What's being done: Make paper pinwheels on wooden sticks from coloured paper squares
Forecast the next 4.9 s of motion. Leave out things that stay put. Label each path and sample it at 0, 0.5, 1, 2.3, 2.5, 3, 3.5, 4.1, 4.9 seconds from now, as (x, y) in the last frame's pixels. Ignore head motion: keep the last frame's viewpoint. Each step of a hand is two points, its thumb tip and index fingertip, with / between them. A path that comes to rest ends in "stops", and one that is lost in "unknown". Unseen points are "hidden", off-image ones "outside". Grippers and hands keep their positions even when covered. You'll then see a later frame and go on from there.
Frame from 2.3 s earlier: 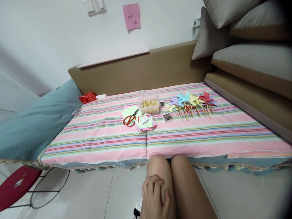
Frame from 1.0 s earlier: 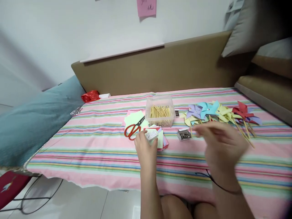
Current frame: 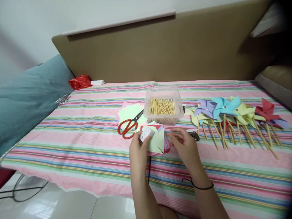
light green slit paper square: (156, 141) (154, 138) (205, 126) (214, 126) (208, 129) (207, 129) (203, 127) (199, 129) (202, 138)
small white labelled box: (146, 134) (134, 129) (150, 135) (160, 137) (159, 137) (152, 134) stops
left hand: (149, 135)/(147, 133) (134, 130)/(131, 127) (154, 134)/(149, 134) (161, 138)/(153, 130) (161, 137)/(152, 130) (149, 132)/(148, 131) (141, 135)/(139, 133) (180, 119)/(185, 122) (199, 136)/(195, 129)
right hand: (168, 133)/(171, 131) (164, 136)/(168, 126) (222, 133)/(232, 124) (225, 133)/(234, 125) (225, 132)/(234, 124) (225, 132)/(233, 124) (220, 132)/(228, 124) (211, 135)/(219, 122) (213, 137)/(222, 120)

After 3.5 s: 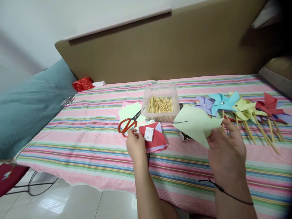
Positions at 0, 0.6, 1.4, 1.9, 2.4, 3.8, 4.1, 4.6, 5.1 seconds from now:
light green slit paper square: (197, 123) (192, 126) (195, 135) (204, 121) (187, 124) (184, 120) (184, 121) (183, 121) (182, 121)
left hand: (139, 133)/(138, 131) (173, 117)/(180, 120) (193, 133)/(189, 126) (184, 124)/(176, 117) unknown
right hand: (213, 128)/(222, 121) (204, 131)/(214, 118) (206, 133)/(216, 117) (208, 134)/(209, 135) (205, 133)/(197, 138) (196, 132)/(198, 134) (195, 132)/(195, 133) (195, 134)/(197, 136) (196, 132)/(192, 132)

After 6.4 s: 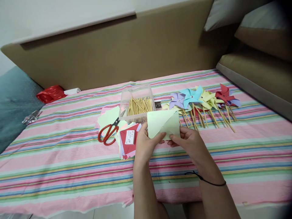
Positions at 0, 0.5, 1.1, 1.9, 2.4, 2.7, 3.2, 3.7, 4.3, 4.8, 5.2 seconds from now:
light green slit paper square: (163, 125) (160, 123) (162, 129) (179, 123) (170, 122) (168, 123) stops
left hand: (167, 132)/(158, 124) (163, 131)/(154, 123) (165, 136)/(157, 128) (161, 124)/(160, 127) (172, 128)/(167, 126) (169, 127)/(164, 123) (170, 128)/(169, 126) (170, 128)/(168, 132) (169, 130)/(168, 133) (169, 131)/(166, 134) (170, 130)/(159, 141)
right hand: (167, 135)/(168, 134) (171, 137)/(171, 136) (180, 125)/(177, 123) (179, 123)/(190, 115) (173, 124)/(180, 117) (171, 125)/(177, 116) (171, 126)/(180, 116) (172, 125)/(182, 116) (171, 127)/(183, 116) stops

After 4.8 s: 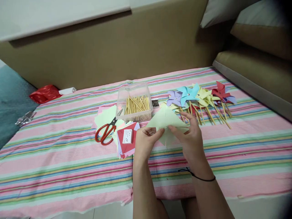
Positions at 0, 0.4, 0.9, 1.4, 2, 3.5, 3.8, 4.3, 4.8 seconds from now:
light green slit paper square: (166, 123) (166, 123) (165, 123) (166, 124) (166, 133) (165, 132) (165, 132) (165, 133) (164, 135)
left hand: (166, 129)/(164, 133) (167, 129)/(157, 139) (166, 128)/(153, 139) (165, 126)/(152, 119) (165, 131)/(153, 123) (166, 131)/(154, 122) (166, 131)/(154, 122) (166, 131)/(154, 123) (166, 134)/(155, 124)
right hand: (168, 124)/(179, 113) (167, 126)/(179, 112) (168, 124)/(181, 111) (169, 124)/(182, 111) (175, 124)/(173, 126) (169, 129)/(173, 126) (168, 129)/(172, 127) (168, 130)/(172, 126) (166, 132)/(171, 126)

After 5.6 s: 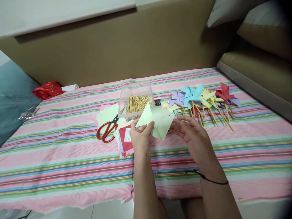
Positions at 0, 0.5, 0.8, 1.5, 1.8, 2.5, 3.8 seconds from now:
light green slit paper square: (156, 120) (162, 122) (156, 120) (159, 120) (161, 120) (164, 121) (168, 121)
left hand: (155, 121)/(143, 119) (162, 122)/(146, 119) (153, 120)/(140, 120) (159, 121)/(145, 120) (163, 122)/(148, 119) (166, 123)/(150, 118) (169, 124)/(153, 119)
right hand: (182, 121)/(178, 120) (169, 127)/(168, 124) (174, 126)/(176, 121) (165, 133)/(165, 130) (168, 127)/(168, 127) (166, 126)/(169, 127) (171, 122)/(186, 115)

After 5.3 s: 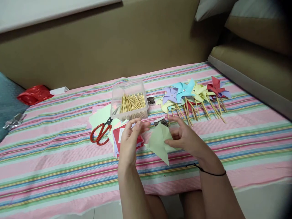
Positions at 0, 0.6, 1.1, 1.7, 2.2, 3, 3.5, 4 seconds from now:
left hand: (142, 121)/(141, 121) (160, 131)/(155, 125) (159, 130)/(159, 131) (162, 133)/(165, 138) (168, 139)/(162, 134) (168, 134)/(157, 131) (167, 134)/(156, 126) (166, 133)/(154, 127)

